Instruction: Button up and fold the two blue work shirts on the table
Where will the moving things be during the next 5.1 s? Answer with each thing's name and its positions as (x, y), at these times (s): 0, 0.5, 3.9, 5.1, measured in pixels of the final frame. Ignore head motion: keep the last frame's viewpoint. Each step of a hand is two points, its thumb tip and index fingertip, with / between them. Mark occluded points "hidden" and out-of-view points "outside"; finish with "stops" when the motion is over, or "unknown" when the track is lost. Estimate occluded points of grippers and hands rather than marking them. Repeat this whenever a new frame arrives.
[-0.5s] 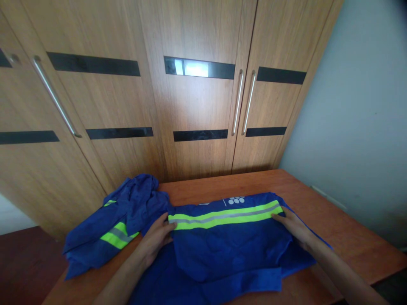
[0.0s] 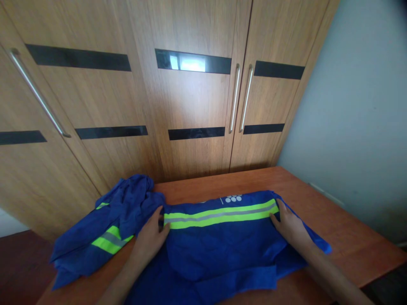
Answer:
bright blue work shirt with reflective stripe: (224, 246) (226, 244) (206, 244) (217, 244)
left hand: (168, 221)/(165, 207) (223, 264)/(233, 238) (175, 254)/(183, 256) (210, 221)/(210, 200)
right hand: (274, 213)/(276, 201) (240, 245)/(236, 225) (191, 258)/(185, 237) (228, 227)/(231, 208)

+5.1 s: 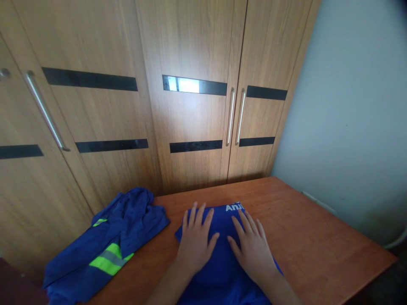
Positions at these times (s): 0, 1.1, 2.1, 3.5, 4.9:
bright blue work shirt with reflective stripe: (224, 252) (237, 228) (257, 202) stops
blue short-sleeved work shirt with reflective stripes: (111, 240) (111, 240) (111, 240) (115, 240) (185, 245)
left hand: (214, 232)/(212, 210) (202, 236)/(196, 218) (205, 242)/(201, 226) (126, 223)/(114, 222) (169, 227)/(166, 222)
right hand: (232, 237)/(233, 219) (227, 218)/(233, 204) (242, 202)/(247, 195) (208, 234)/(206, 219) (218, 224)/(213, 220)

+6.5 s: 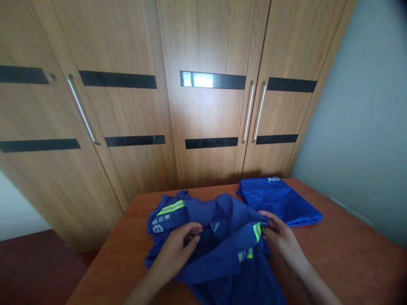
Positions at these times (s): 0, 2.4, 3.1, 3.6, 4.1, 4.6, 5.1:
blue short-sleeved work shirt with reflective stripes: (213, 241) (210, 246) (199, 227) (197, 199) (217, 219) (220, 234) (209, 235)
left hand: (202, 238)/(206, 232) (166, 265)/(171, 245) (153, 194)/(158, 187) (137, 126)/(141, 117) (200, 144)/(197, 129) (183, 231)/(181, 237) (170, 242)/(172, 227)
right hand: (259, 226)/(258, 213) (203, 187)/(197, 183) (251, 171)/(244, 167) (276, 89)/(266, 81) (224, 138)/(229, 122) (230, 221)/(229, 206) (202, 227)/(204, 210)

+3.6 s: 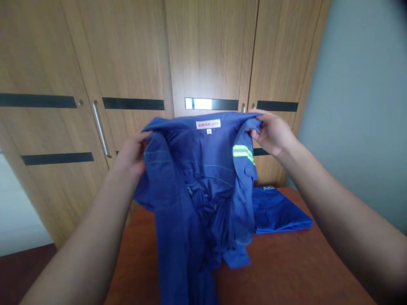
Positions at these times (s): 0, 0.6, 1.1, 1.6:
blue short-sleeved work shirt with reflective stripes: (200, 199) (217, 222) (220, 237) (210, 239)
left hand: (156, 144)/(160, 137) (202, 156)/(200, 144) (187, 233)/(185, 241) (176, 242)/(177, 230)
right hand: (256, 118)/(249, 112) (222, 151)/(226, 137) (229, 226)/(228, 213) (204, 233)/(205, 217)

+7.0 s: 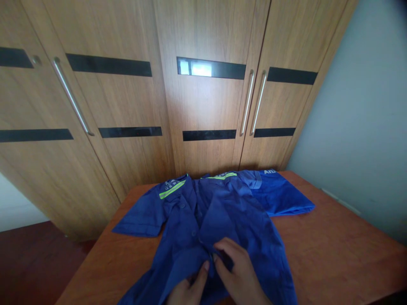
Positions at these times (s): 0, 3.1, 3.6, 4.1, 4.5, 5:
blue short-sleeved work shirt with reflective stripes: (210, 237) (210, 235) (211, 232) (210, 227) (211, 226) (211, 223)
right hand: (219, 254)/(214, 256) (211, 261)/(214, 268) (217, 282)/(219, 286) (200, 249)/(200, 240) (202, 245)/(202, 241) (204, 235)/(207, 238)

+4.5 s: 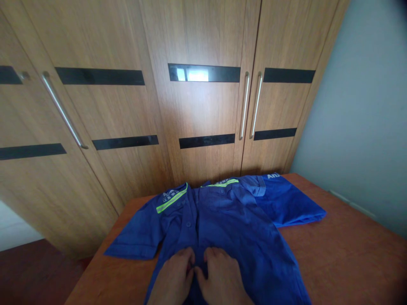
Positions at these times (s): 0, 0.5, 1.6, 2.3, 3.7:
left hand: (187, 273)/(194, 270) (197, 259)/(197, 261) (198, 262)/(201, 262) (203, 256)/(200, 265) (193, 233)/(196, 235)
right hand: (204, 268)/(204, 263) (206, 258)/(209, 261) (203, 256)/(204, 258) (202, 263)/(204, 266) (200, 241)/(200, 233)

